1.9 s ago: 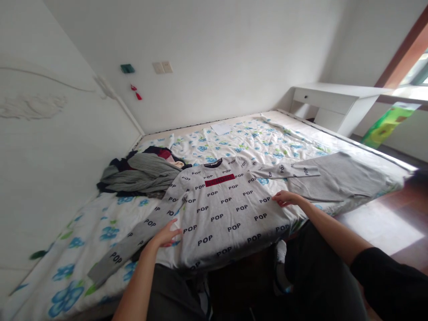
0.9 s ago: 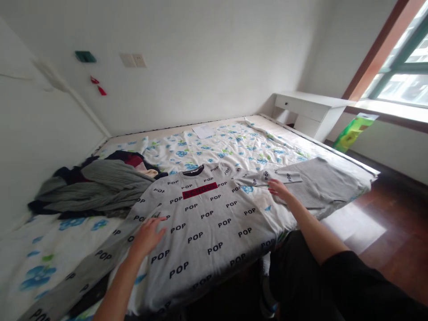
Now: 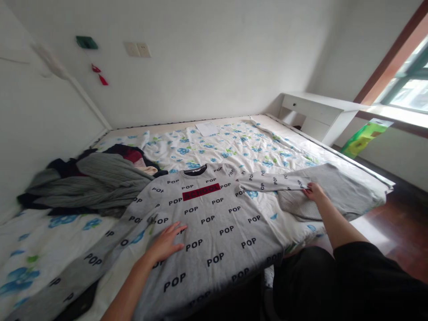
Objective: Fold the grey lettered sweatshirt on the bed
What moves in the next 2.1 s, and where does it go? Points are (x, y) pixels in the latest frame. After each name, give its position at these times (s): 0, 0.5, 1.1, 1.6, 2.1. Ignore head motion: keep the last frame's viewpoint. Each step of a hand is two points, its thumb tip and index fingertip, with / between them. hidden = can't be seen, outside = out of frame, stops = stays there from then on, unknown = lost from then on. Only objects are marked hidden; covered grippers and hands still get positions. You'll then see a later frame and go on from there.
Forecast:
left hand: (181, 246)/(186, 228) (169, 244)/(171, 240) (163, 229)/(160, 225) (158, 224)/(155, 220) (160, 228)/(159, 222)

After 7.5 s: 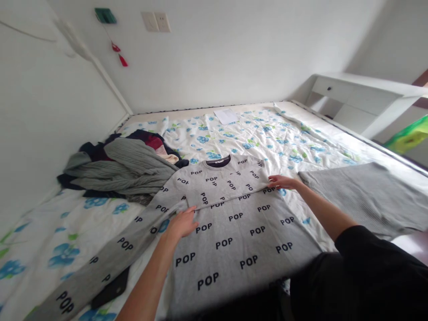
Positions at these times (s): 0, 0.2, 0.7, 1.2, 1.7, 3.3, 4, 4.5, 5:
left hand: (195, 223)/(198, 217) (196, 223)/(198, 216) (195, 222)/(198, 215) (196, 224)/(198, 216) (197, 223)/(198, 217) (196, 231)/(198, 216) (195, 232)/(198, 217) (199, 232)/(198, 216) (166, 231)/(167, 219)
right hand: (268, 185)/(267, 180) (271, 186)/(270, 182) (276, 187)/(273, 188) (271, 180)/(274, 186) (271, 183)/(274, 186) (242, 167)/(246, 159) (255, 167)/(259, 162) (276, 192)/(273, 181) (273, 210)/(270, 203)

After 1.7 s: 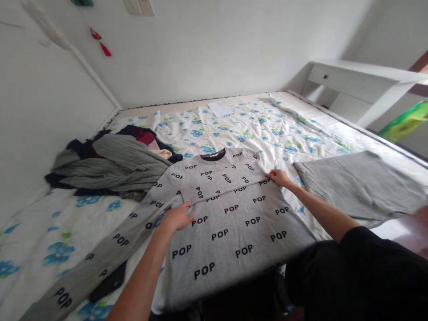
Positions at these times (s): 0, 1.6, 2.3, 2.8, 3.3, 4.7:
left hand: (192, 217)/(193, 211) (191, 225)/(193, 210) (190, 226)/(194, 211) (194, 225)/(194, 211) (160, 226)/(160, 214) (190, 220)/(192, 203)
right hand: (266, 174)/(269, 178) (236, 160)/(240, 152) (250, 159)/(254, 154) (270, 183)/(267, 173) (268, 201)/(265, 194) (257, 221)/(250, 214)

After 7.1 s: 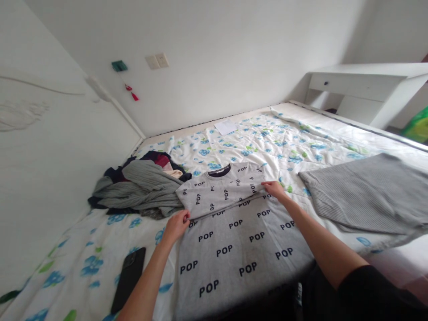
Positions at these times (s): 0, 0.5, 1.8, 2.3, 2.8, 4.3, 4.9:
grey sweatshirt with POP lettering: (233, 227) (234, 225) (235, 229) (237, 240) stops
right hand: (265, 187)/(262, 186) (267, 190)/(263, 188) (276, 207)/(282, 205) (297, 240)/(304, 237) (312, 250)/(319, 245) (285, 250)/(282, 252) (285, 249)/(283, 251)

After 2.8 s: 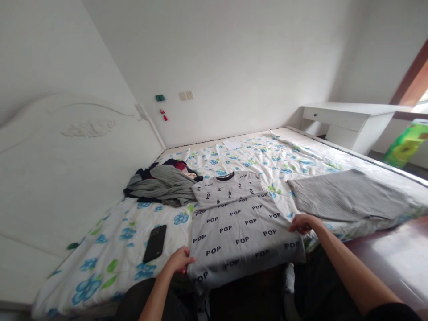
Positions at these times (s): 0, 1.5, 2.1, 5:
left hand: (199, 257)/(192, 254) (213, 249)/(215, 253) (213, 247)/(213, 252) (206, 190)/(207, 191)
right hand: (290, 232)/(295, 227) (270, 229)/(268, 231) (270, 227)/(268, 229) (254, 184)/(256, 182)

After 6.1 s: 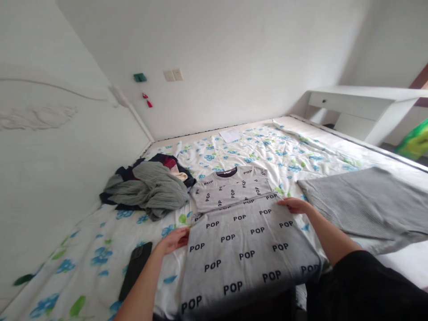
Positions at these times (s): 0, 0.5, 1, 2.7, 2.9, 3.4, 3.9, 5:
grey sweatshirt with POP lettering: (241, 228) (242, 240) (244, 244) (238, 230) (238, 230) (237, 227) stops
left hand: (197, 227)/(192, 228) (200, 268)/(195, 263) (197, 318)/(191, 303) (209, 236)/(209, 230) (213, 228)/(215, 216) (223, 284)/(234, 275) (207, 246)/(205, 247) (204, 196)/(203, 197)
right hand: (275, 203)/(279, 203) (289, 235)/(295, 231) (308, 257)/(310, 249) (228, 250)/(223, 228) outside/(201, 295) (221, 220)/(218, 218) outside (263, 185)/(265, 183)

